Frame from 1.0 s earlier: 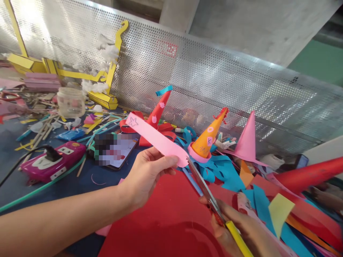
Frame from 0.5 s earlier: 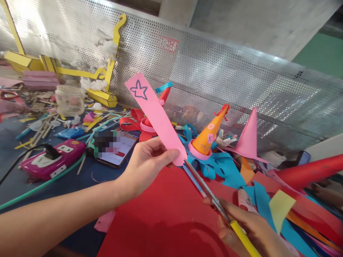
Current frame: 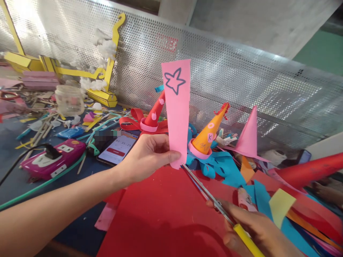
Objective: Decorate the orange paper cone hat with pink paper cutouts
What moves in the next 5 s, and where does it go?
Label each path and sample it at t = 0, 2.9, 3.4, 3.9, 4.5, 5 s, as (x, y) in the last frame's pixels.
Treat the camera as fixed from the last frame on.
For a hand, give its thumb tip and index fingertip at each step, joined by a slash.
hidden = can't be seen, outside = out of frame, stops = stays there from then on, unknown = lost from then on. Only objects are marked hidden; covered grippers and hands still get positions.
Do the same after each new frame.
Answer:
pink paper strip with a drawn star: (177, 114) (152, 141) (156, 126) (180, 120) (194, 115) (161, 126)
yellow-handled scissors: (220, 207) (208, 204) (213, 204) (218, 204) (219, 207) hidden
left hand: (183, 156)/(186, 160) (184, 156)/(183, 155) (181, 153)/(178, 149) (179, 152)/(182, 158) (181, 154)/(182, 164) (186, 154)/(184, 151)
right hand: (218, 237)/(203, 204) (201, 215)/(189, 200) unknown

